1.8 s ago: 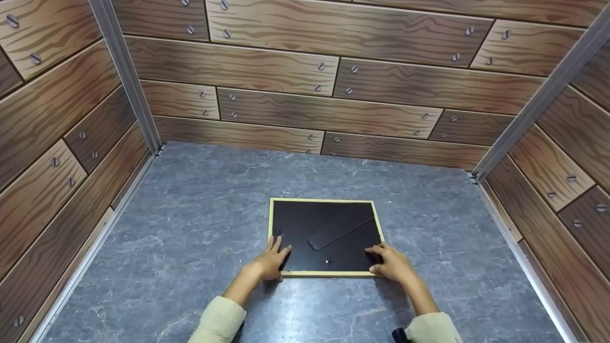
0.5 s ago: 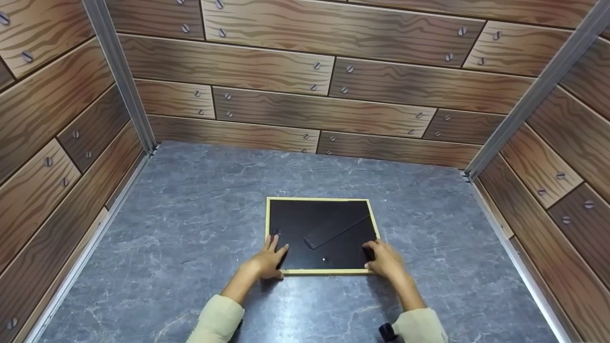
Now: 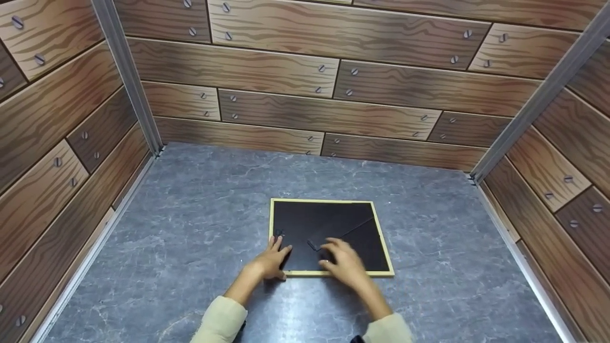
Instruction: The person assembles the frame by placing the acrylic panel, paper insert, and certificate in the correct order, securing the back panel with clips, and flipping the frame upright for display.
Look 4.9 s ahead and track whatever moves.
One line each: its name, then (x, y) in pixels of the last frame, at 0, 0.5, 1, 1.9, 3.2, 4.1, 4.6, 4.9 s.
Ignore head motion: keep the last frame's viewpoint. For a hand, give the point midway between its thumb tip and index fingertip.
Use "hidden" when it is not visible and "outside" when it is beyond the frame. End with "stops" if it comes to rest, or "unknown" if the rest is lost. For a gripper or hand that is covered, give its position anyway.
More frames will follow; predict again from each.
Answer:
left hand: (299, 265) (297, 263) (297, 264) (297, 264) (331, 287) (314, 262) (310, 251) (308, 248)
right hand: (331, 256) (299, 261) (299, 262) (299, 262) (377, 246) (362, 276) (354, 284) (347, 287)

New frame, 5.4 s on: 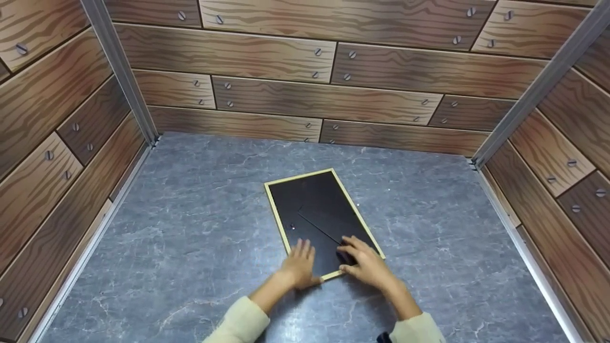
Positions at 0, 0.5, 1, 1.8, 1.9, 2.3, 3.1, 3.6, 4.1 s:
left hand: (325, 263) (326, 271) (326, 271) (325, 271) (325, 271) (314, 269) (293, 243) (297, 245) (302, 249)
right hand: (347, 260) (348, 255) (346, 252) (348, 235) (350, 234) (350, 243) (338, 252) (342, 233) (340, 227)

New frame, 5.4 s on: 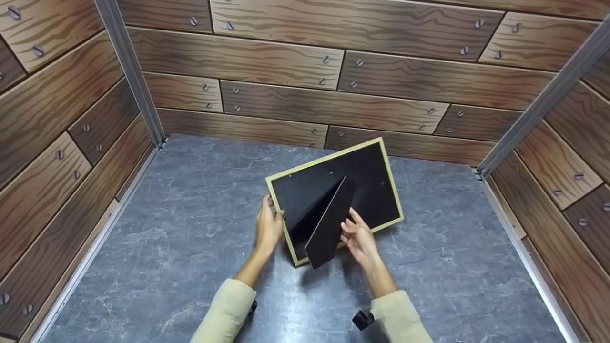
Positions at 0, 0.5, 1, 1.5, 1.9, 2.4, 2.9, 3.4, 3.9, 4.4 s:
wooden picture frame with black backing and stand: (335, 200) (336, 187) (336, 189) (338, 192) (339, 192) (340, 192) (337, 191) (335, 190) stops
left hand: (286, 205) (287, 188) (281, 186) (284, 188) (281, 207) (324, 255) (312, 248) (295, 232) (293, 226) (373, 217)
right hand: (352, 220) (353, 217) (347, 225) (346, 229) (357, 228) (417, 195) (410, 201) (402, 216) (397, 222) (394, 225)

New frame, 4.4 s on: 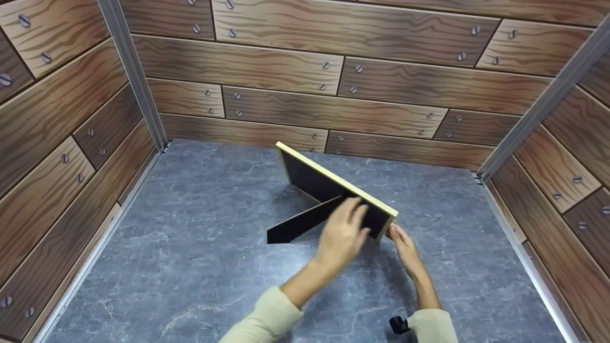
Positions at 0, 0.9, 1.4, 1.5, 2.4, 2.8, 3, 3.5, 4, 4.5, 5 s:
wooden picture frame with black backing and stand: (335, 191) (330, 188) (323, 188) (323, 188) (324, 193) (328, 195) (329, 196) (330, 201) stops
left hand: (373, 220) (385, 224) (357, 224) (354, 224) (335, 228) (323, 224) (319, 220) (310, 211) (304, 200) (305, 197) (305, 240)
right hand: (394, 229) (381, 241) (361, 252) (358, 253) (344, 265) (335, 267) (331, 267) (318, 264) (309, 261) (341, 233) (384, 187)

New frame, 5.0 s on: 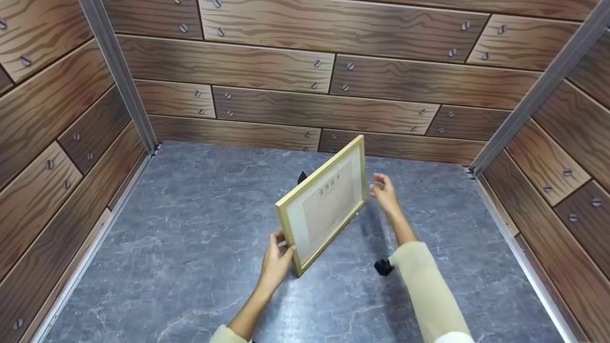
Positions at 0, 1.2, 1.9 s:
left hand: (300, 241) (294, 228) (285, 216)
right hand: (378, 184) (386, 194) (394, 206)

